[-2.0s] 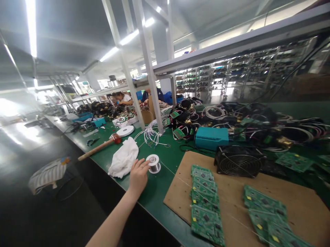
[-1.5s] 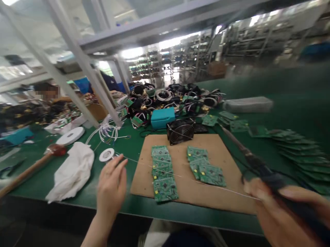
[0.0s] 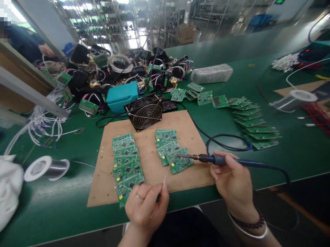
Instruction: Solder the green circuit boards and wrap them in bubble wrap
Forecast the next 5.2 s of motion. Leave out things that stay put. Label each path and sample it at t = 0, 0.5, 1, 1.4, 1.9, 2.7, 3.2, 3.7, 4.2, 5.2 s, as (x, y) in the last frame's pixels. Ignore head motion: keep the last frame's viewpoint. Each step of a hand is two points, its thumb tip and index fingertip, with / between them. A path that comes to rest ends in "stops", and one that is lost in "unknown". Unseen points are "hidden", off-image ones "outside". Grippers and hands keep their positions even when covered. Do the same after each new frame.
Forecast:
strand of solder wire: (165, 180) (166, 177) (165, 176) (166, 176) (165, 175) (166, 175) (166, 174) (166, 173) (165, 175) (165, 172)
left hand: (160, 183)/(163, 189) (161, 181)/(162, 186) (162, 179)/(163, 185) (162, 179)/(163, 186) (162, 177)/(162, 183) (163, 177)/(163, 183) (163, 176)/(163, 180) (163, 176)/(163, 181) (161, 178)/(163, 184) (163, 175)/(163, 179)

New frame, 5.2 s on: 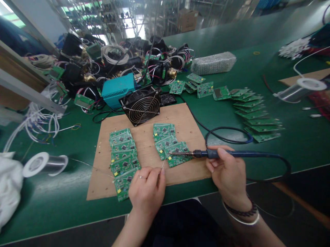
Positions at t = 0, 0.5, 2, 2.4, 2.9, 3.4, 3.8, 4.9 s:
blue soldering iron: (212, 154) (213, 154) (222, 149) (223, 98) (199, 111) (194, 117) stops
strand of solder wire: (162, 167) (163, 168) (146, 197) (129, 136) (123, 136) (129, 136) (131, 136) (133, 137)
left hand: (160, 169)/(160, 173) (160, 171)/(161, 175) (136, 199)/(140, 201) (118, 141)/(124, 146) (117, 138)/(121, 145) (122, 137)/(127, 144) (125, 138)/(129, 143) (129, 139)/(131, 143)
right hand: (217, 148)/(210, 150) (218, 149)/(211, 150) (228, 144)/(221, 145) (231, 90)/(220, 96) (201, 101)/(196, 108) (196, 106)/(191, 114) (196, 108)/(191, 115) (196, 107)/(189, 116)

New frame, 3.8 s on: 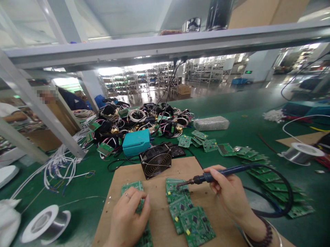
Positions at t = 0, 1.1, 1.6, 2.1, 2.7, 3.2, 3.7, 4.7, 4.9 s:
blue soldering iron: (209, 177) (208, 178) (210, 176) (204, 178) (202, 182) (202, 182) (205, 180) (201, 183) (202, 182)
strand of solder wire: (149, 193) (150, 194) (153, 193) (166, 213) (169, 219) stops
left hand: (144, 195)/(146, 202) (146, 196)/(147, 202) (149, 196)/(151, 200) (163, 213)/(162, 224) (164, 217)/(163, 232) (165, 216)/(163, 231) (165, 216)/(165, 229) (167, 218)/(165, 232) (166, 218)/(164, 232)
right hand: (209, 168)/(205, 173) (209, 168)/(203, 175) (210, 166)/(206, 173) (204, 169)/(202, 175) (200, 173)/(199, 180) (200, 173)/(199, 179) (203, 172)/(202, 177) (199, 174)/(198, 180) (201, 174)/(199, 179)

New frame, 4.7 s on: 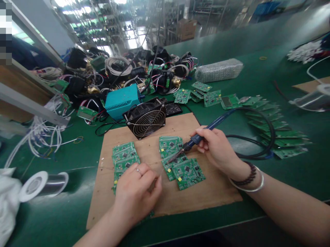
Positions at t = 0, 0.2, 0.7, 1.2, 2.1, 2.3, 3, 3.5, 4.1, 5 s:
blue soldering iron: (196, 139) (198, 138) (198, 139) (198, 139) (205, 139) (200, 140) (199, 140) (200, 140) (212, 135) (198, 140)
right hand: (195, 131)/(193, 136) (197, 130)/(194, 135) (197, 131)/(195, 136) (197, 131)/(194, 137) (206, 129)/(203, 135) (200, 132)/(197, 138) (198, 132)/(196, 138) (200, 132)/(197, 138) (218, 122)/(208, 131) (197, 126)/(195, 137)

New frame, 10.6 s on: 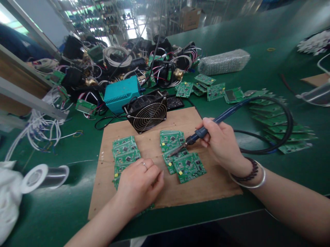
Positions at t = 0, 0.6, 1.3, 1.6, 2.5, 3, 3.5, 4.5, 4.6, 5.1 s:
blue soldering iron: (201, 133) (201, 133) (202, 133) (200, 133) (199, 129) (197, 132) (193, 134) (201, 132) stops
strand of solder wire: (163, 169) (163, 169) (164, 169) (164, 169) (164, 169) (164, 169) (163, 170) (164, 165) (164, 164) (164, 162)
left hand: (159, 169)/(156, 179) (159, 169)/(156, 179) (160, 169)/(156, 180) (160, 169)/(157, 179) (159, 169)/(157, 178) (160, 169)/(157, 178) (159, 169)/(157, 179) (160, 167)/(157, 174) (160, 165)/(157, 173) (161, 164)/(156, 171)
right hand: (202, 117)/(199, 129) (199, 119)/(198, 131) (202, 117)/(199, 130) (199, 118)/(197, 130) (200, 117)/(195, 127) (197, 118)/(194, 129) (193, 127)/(187, 132) (199, 121)/(198, 129) stops

